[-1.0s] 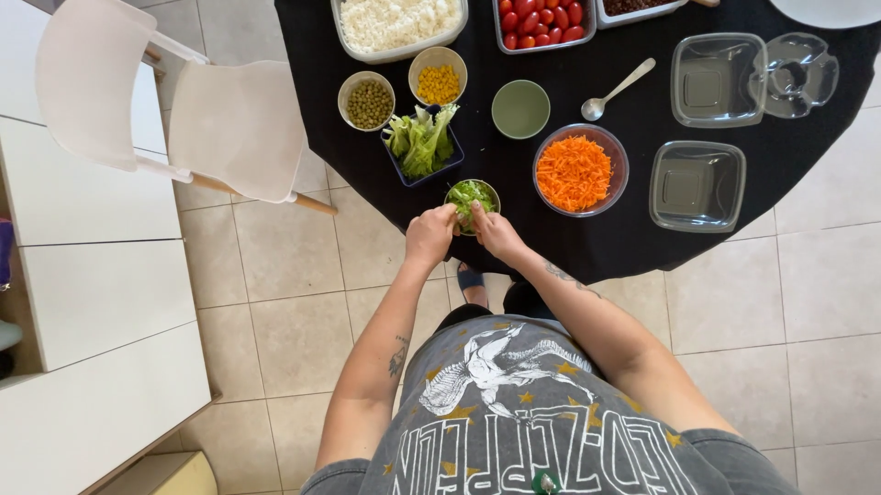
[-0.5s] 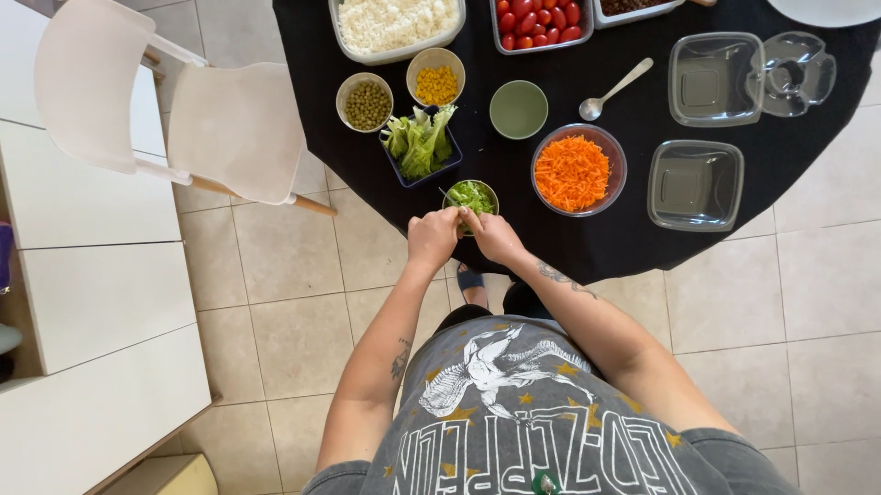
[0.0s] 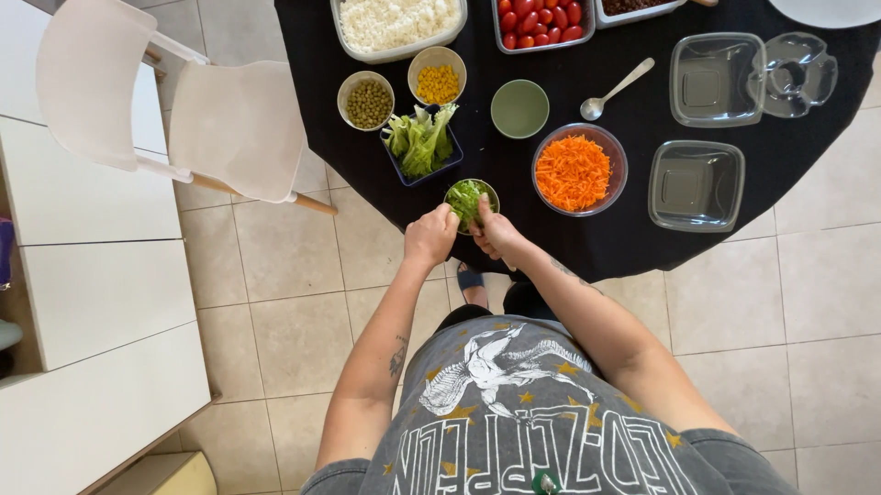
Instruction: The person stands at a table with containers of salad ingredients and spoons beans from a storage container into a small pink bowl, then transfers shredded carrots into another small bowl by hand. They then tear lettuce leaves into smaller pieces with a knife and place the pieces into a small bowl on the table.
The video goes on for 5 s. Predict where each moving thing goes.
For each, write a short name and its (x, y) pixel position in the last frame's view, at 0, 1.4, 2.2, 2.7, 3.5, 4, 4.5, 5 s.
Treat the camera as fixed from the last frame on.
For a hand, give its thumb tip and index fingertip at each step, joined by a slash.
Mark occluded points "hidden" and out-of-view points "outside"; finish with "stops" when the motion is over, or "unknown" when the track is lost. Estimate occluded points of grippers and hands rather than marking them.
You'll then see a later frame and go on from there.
knife with pale yellow handle: (479, 230) (480, 225) (521, 205) (529, 203) (490, 217) (509, 195) (439, 158) (426, 157)
bunch of green lettuce leaf: (463, 208) (458, 210) (483, 199) (485, 203) (481, 208) (474, 204) hidden hidden
left hand: (453, 214)/(451, 222) (462, 220)/(454, 209) (492, 209)/(481, 189) (487, 205)/(495, 202) (494, 214)/(494, 204) (475, 212)/(470, 203) (460, 214)/(459, 205) (450, 183)/(448, 172)
right hand: (481, 191)/(477, 231) (502, 178)/(482, 230) (540, 167)/(514, 224) (549, 167)/(525, 221) (503, 182)/(490, 229) (508, 180)/(509, 210) (442, 162)/(433, 158) (450, 165)/(451, 163)

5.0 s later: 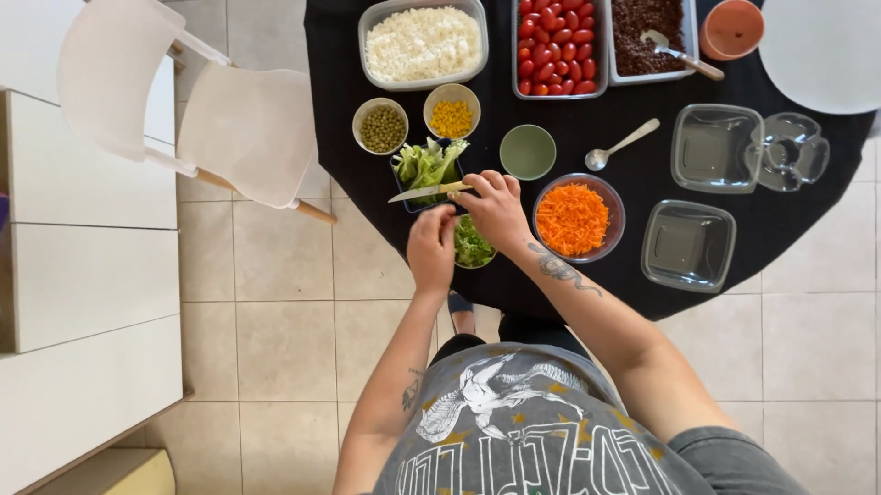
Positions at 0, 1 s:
left hand: (458, 221)/(457, 211) (446, 242)/(445, 234)
right hand: (460, 203)/(461, 201) (512, 271)/(512, 265)

